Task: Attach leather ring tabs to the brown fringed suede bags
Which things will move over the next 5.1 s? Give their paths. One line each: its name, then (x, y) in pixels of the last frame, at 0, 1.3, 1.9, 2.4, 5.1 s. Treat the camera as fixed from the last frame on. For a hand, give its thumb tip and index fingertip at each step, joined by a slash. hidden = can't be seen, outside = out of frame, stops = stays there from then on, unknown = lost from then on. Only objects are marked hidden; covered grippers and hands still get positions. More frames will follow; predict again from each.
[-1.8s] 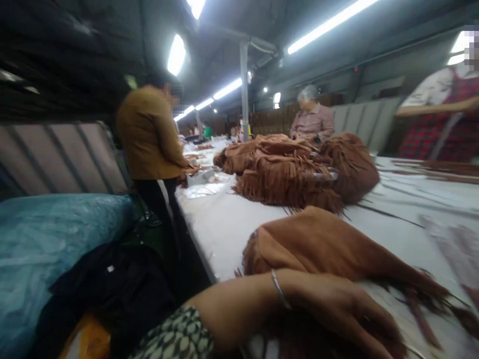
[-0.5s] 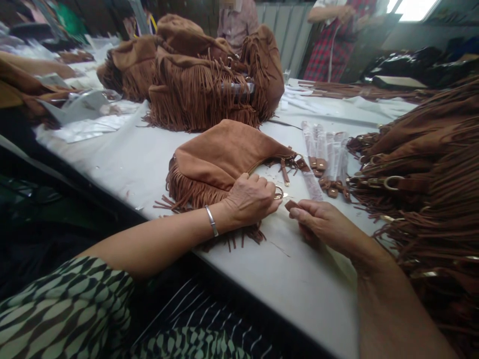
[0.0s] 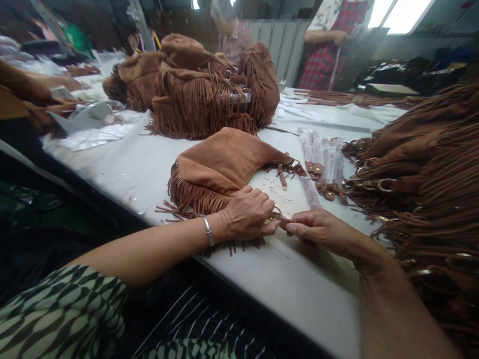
plastic-wrapped brown leather strap: (314, 197) (307, 200) (306, 200) (302, 196) hidden
left hand: (278, 222)/(266, 212) (273, 226)/(266, 217) (272, 227)/(266, 218) (268, 225)/(266, 217) unknown
right hand: (285, 227)/(295, 239) (278, 231)/(298, 242) (277, 231)/(296, 243) (272, 219)/(288, 233) unknown

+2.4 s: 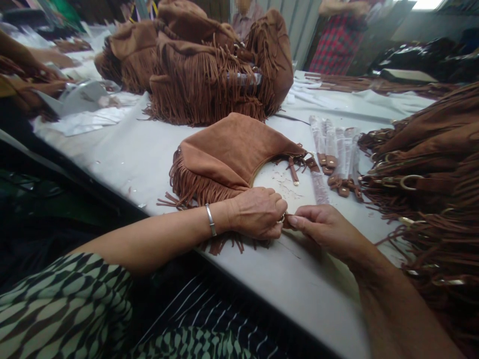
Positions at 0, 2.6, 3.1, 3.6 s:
plastic-wrapped brown leather strap: (321, 193) hidden hidden (336, 207)

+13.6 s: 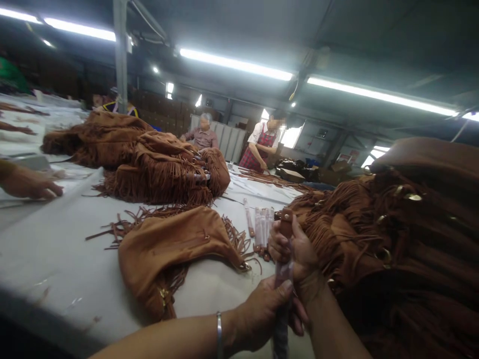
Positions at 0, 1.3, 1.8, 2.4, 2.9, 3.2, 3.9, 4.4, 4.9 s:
brown fringed suede bag: (176, 249) (179, 238) (183, 238) (179, 241) (178, 240) (177, 242) stops
plastic-wrapped brown leather strap: (283, 294) (260, 293) (255, 297) (253, 300) (253, 303) (254, 306) (257, 318) (268, 307) (272, 306)
left hand: (294, 280)/(306, 299) (239, 242)/(231, 247) (244, 249)/(233, 256) (244, 257)/(231, 263) (242, 265)/(230, 266) (238, 270)/(231, 273) (251, 276)/(237, 262) (246, 266)/(236, 260) (246, 265)/(237, 261)
right hand: (295, 212)/(278, 224) (256, 235)/(255, 243) (249, 242)/(252, 252) (246, 245)/(247, 257) (241, 251)/(245, 264) (238, 258)/(244, 269) (244, 253)/(246, 263) (258, 246)/(251, 257) (253, 253)/(250, 265)

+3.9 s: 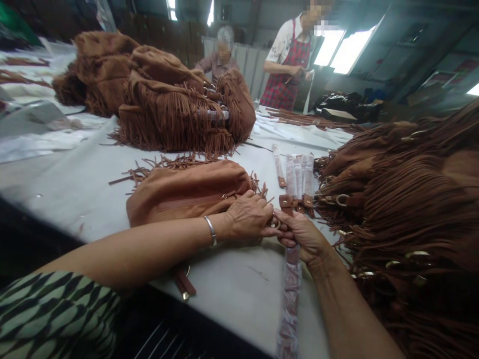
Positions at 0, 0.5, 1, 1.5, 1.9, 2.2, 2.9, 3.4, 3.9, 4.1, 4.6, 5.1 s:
brown fringed suede bag: (191, 197) (187, 193) (187, 192) (187, 193) (179, 192) stops
plastic-wrapped brown leather strap: (291, 281) (308, 274) (315, 274) (319, 276) (321, 289) (330, 302) (334, 282) (319, 265) (314, 267) (313, 268) (312, 270) (314, 288)
left hand: (284, 233)/(265, 216) (277, 222)/(263, 214) (277, 222)/(265, 215) (275, 220)/(262, 214) (278, 234)/(262, 215) (275, 225)/(263, 215) (273, 225)/(259, 214) (266, 235)/(257, 221) (264, 239)/(258, 223) (263, 239)/(257, 224) (262, 243)/(257, 229) (258, 243)/(255, 231)
right hand: (275, 207)/(278, 219) (296, 200)/(284, 213) (289, 209)/(282, 222) (286, 207)/(279, 217) (287, 222)/(286, 227) (289, 220)/(287, 235) (280, 230)/(289, 248) (270, 235)/(286, 255) (268, 244)/(281, 258) (268, 245)/(282, 259) (263, 239)/(278, 255) (264, 233)/(276, 249)

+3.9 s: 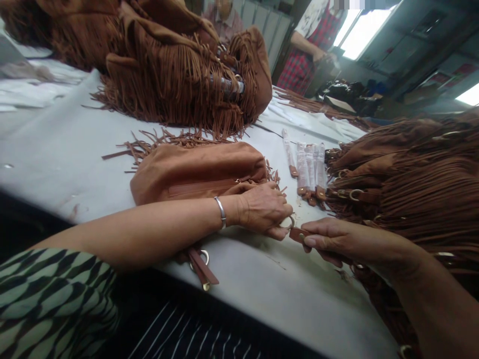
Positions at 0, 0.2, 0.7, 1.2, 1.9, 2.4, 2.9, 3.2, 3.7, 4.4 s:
plastic-wrapped brown leather strap: (352, 267) (351, 268) (349, 270) (349, 288) (357, 291) (346, 281) (346, 270) (343, 267) (332, 271) (376, 287)
left hand: (287, 232)/(278, 215) (285, 233)/(277, 216) (284, 236)/(276, 221) (279, 236)/(275, 223) (275, 233)/(276, 224) (271, 226)/(275, 224) (270, 223)/(277, 220) (281, 225)/(279, 206) (277, 213)/(275, 207) (283, 221)/(280, 207)
right hand: (299, 241)/(307, 253) (299, 242)/(308, 254) (293, 235)/(304, 251) (292, 227)/(301, 244) (295, 221)/(296, 229) (289, 220)/(292, 233) (288, 216)/(292, 228) (294, 204)/(303, 218) (291, 210)/(297, 226) (293, 202)/(289, 212)

